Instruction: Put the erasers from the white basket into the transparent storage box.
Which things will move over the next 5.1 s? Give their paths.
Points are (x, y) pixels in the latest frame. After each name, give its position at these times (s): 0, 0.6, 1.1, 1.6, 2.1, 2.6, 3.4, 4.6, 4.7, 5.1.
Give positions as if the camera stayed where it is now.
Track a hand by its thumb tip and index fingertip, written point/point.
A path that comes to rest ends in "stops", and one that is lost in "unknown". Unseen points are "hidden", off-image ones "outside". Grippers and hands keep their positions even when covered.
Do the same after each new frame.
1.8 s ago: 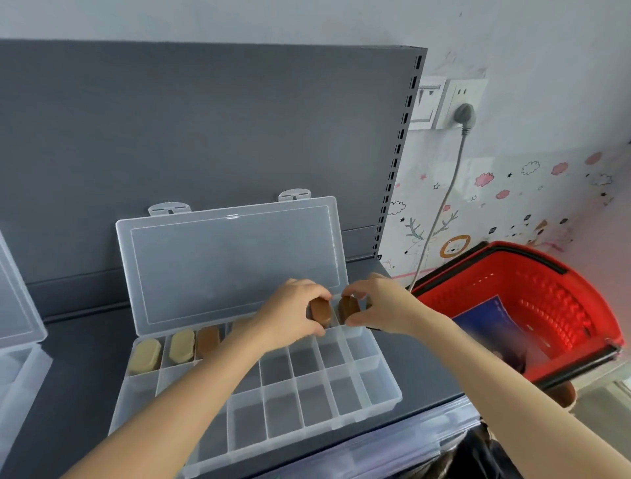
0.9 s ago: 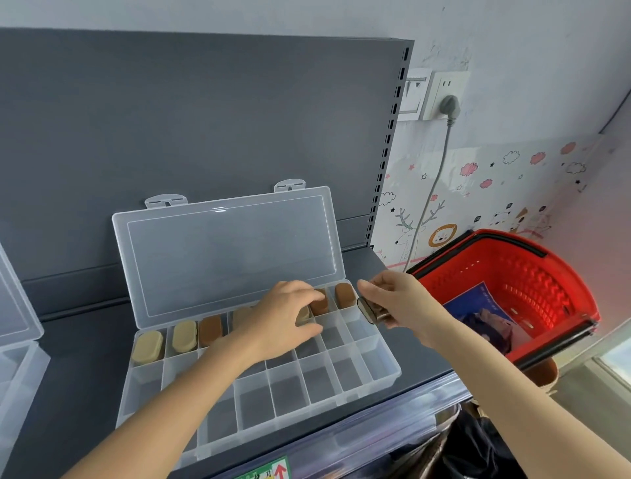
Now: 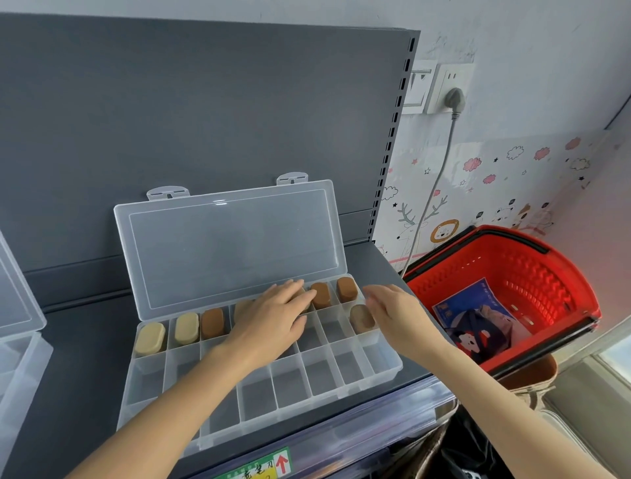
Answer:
left hand: (306, 309)/(317, 281) (304, 307)/(305, 271) (174, 341)/(158, 290) outside outside outside outside outside outside outside
right hand: (367, 295)/(357, 293) (354, 285)/(347, 284) (204, 328)/(205, 293) outside outside outside outside outside outside outside

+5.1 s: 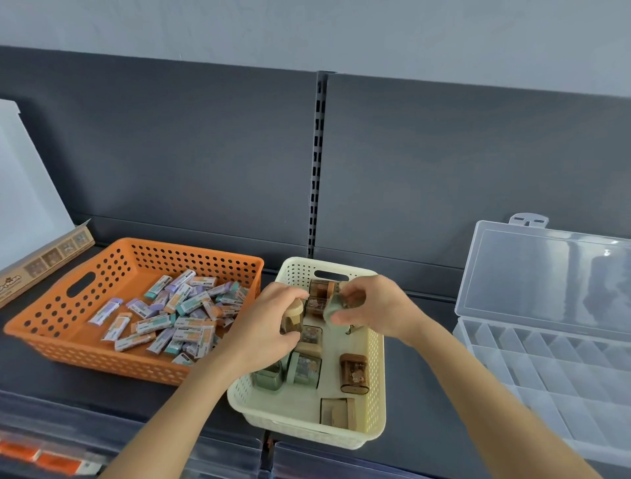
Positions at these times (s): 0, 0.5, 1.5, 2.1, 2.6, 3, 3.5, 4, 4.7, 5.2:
tan-capped eraser: (293, 314) hidden hidden hidden (535, 374) outside hidden hidden hidden hidden
brown-capped eraser: (354, 373) (357, 374) (338, 325) (374, 307) (564, 377) outside outside outside outside outside
green-capped eraser: (334, 304) (369, 290) (385, 308) (432, 335) outside outside outside outside outside outside
green-capped eraser: hidden hidden hidden (445, 362) outside outside outside outside outside outside
left hand: (299, 328)/(313, 291) (364, 368)/(356, 334) (347, 340)/(350, 300) (377, 317)/(389, 297) (565, 393)/(585, 368) outside outside outside outside outside
right hand: (329, 320)/(338, 305) (366, 281)/(373, 276) (388, 295)/(388, 295) (438, 326)/(438, 324) outside outside outside outside outside outside

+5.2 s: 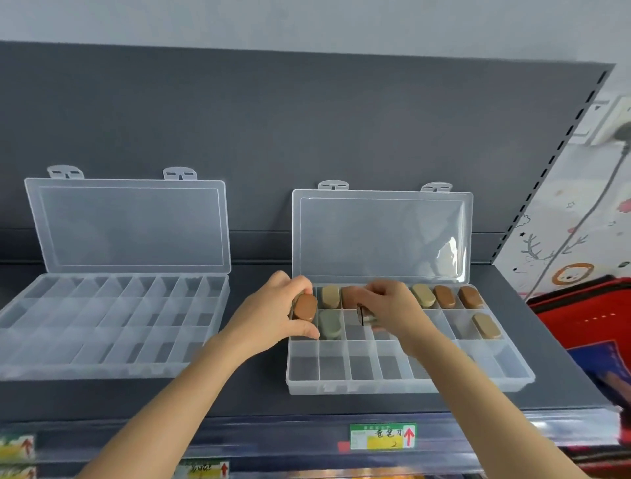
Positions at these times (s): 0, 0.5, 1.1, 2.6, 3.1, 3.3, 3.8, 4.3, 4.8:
tan-capped eraser: hidden hidden (350, 299) (362, 324) (362, 324) (362, 324) hidden hidden hidden
brown-capped eraser: (305, 308) (306, 323) hidden hidden hidden (315, 319) (315, 319) hidden hidden
green-capped eraser: (368, 315) (370, 319) (399, 314) (390, 320) (389, 327) (389, 327) hidden hidden hidden
left hand: (324, 330)/(314, 296) (321, 336)/(315, 299) (369, 318)/(364, 281) (351, 328)/(348, 291) (251, 335)/(241, 292) (176, 354)/(166, 306) outside outside outside
right hand: (351, 289)/(363, 306) (359, 312)/(362, 305) (391, 318)/(388, 295) (373, 324)/(370, 293) (279, 333)/(274, 291) (210, 346)/(206, 304) outside outside outside

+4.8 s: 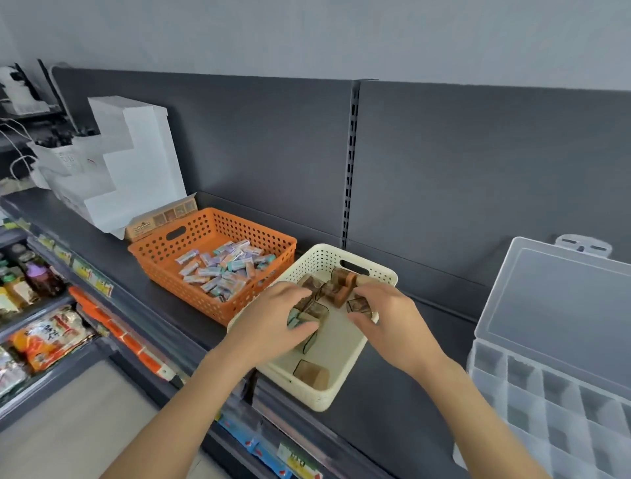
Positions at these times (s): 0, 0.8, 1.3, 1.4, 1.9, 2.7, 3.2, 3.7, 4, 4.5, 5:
brown-capped eraser: hidden (346, 280) (354, 285) (356, 287) (335, 255) (290, 244) (289, 245) (293, 242) (310, 241) (389, 270) outside
brown-capped eraser: hidden hidden hidden hidden (326, 264) (283, 256) (283, 257) (287, 254) (300, 251) (376, 279) outside
tan-capped eraser: hidden (315, 313) (315, 313) (315, 313) (315, 313) (314, 310) (317, 294) (321, 275) (334, 261) (441, 308) outside
green-capped eraser: hidden (301, 333) (301, 333) (301, 333) (301, 333) (303, 328) (310, 322) (336, 271) (352, 268) (465, 339) outside
left hand: (318, 317)/(316, 281) (343, 297)/(356, 268) (341, 310)/(365, 274) (341, 307)/(366, 273) (335, 279)/(342, 249) (300, 266)/(297, 226) (300, 266)/(296, 227) (304, 261)/(302, 227) (319, 261)/(320, 223) (402, 301)/(407, 264) outside
right hand: (350, 310)/(349, 292) (364, 276)/(374, 258) (366, 280)/(375, 258) (365, 281)/(374, 260) (358, 282)/(361, 272) (297, 332)/(313, 307) (296, 331)/(314, 286) (314, 258)/(316, 260) (333, 254)/(336, 253) (439, 300)/(454, 294) outside

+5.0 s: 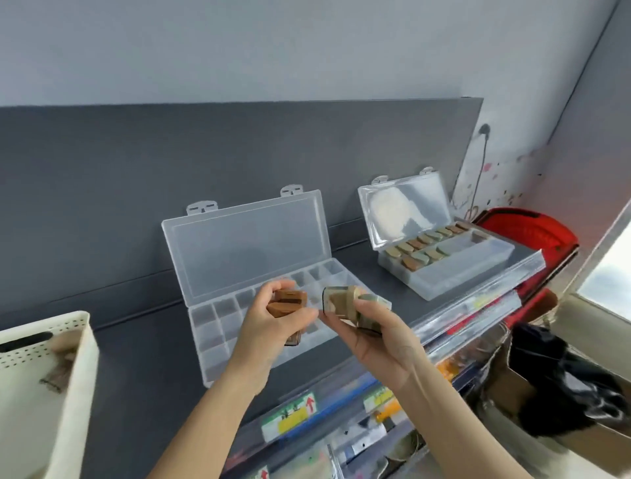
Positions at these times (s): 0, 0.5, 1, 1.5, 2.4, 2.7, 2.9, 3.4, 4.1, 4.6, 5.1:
brown-capped eraser: (289, 297) (403, 269) (428, 230) (438, 220) (453, 222) (460, 218) (455, 223) (461, 234) (459, 244) stops
brown-capped eraser: (284, 310) (407, 276) (433, 231) (442, 219) (460, 219) (468, 215) (462, 221) (466, 229) (463, 225) (482, 220) (504, 231)
tan-capped eraser: (340, 302) (454, 282) (475, 247) (477, 234) (467, 242) stops
green-capped eraser: (369, 313) (483, 291) (500, 245) (487, 223) (485, 210) (481, 223) (479, 232) (476, 235) (477, 234) (472, 242) (472, 242)
left hand: (318, 310)/(300, 283) (426, 277)/(415, 260) (461, 233)/(433, 223) (455, 222)/(444, 210) (469, 222)/(459, 213) (481, 219)/(466, 209) (474, 225)/(463, 215) (475, 236)/(471, 226) (474, 233)/(465, 223) (487, 221)/(478, 214) (516, 242)/(501, 227)
right hand: (348, 305)/(335, 294) (467, 275)/(455, 277) (483, 245)/(486, 243) (476, 224)/(482, 219) (484, 204)/(477, 205) (483, 230)/(476, 215) (483, 239)/(472, 223) (480, 240)/(470, 225) (481, 240)/(471, 226) (485, 225)/(474, 224) (500, 231)/(487, 229)

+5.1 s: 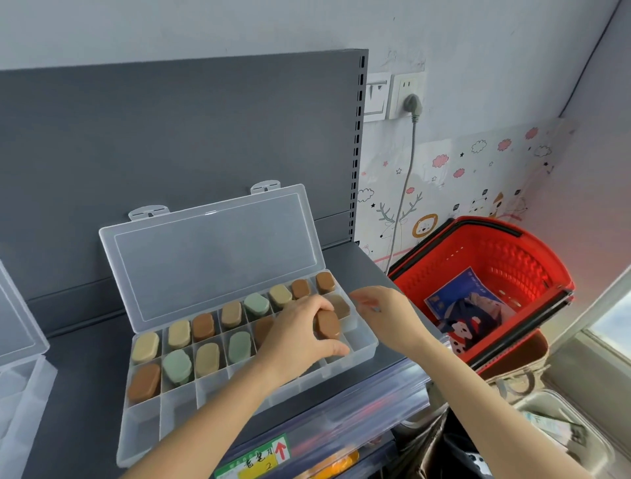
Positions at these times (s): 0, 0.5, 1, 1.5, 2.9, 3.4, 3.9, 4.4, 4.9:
brown-capped eraser: (327, 323) (347, 315) (359, 316) (359, 330) hidden hidden hidden hidden hidden
left hand: (353, 344)/(338, 307) (373, 337)/(353, 303) (385, 340)/(360, 305) (364, 336)/(332, 276) outside unknown
right hand: (363, 302)/(347, 293) (381, 298)/(355, 288) (376, 300)/(362, 291) (359, 292)/(361, 271) outside outside outside outside outside

